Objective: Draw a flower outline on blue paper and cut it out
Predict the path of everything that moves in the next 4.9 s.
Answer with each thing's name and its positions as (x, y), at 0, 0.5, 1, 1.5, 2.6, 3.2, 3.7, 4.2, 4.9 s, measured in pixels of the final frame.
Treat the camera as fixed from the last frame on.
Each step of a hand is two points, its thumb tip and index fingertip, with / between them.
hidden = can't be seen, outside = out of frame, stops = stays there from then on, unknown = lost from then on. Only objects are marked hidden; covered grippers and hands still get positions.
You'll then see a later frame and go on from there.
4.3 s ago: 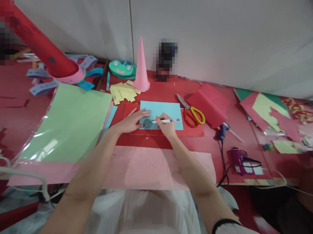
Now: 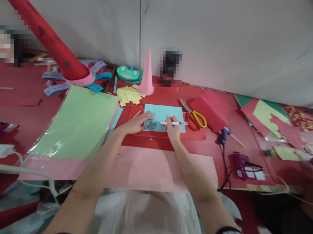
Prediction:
right hand: (167, 115)/(167, 123) (168, 116)/(167, 124) (167, 117)/(167, 124) (163, 119)/(168, 126) stops

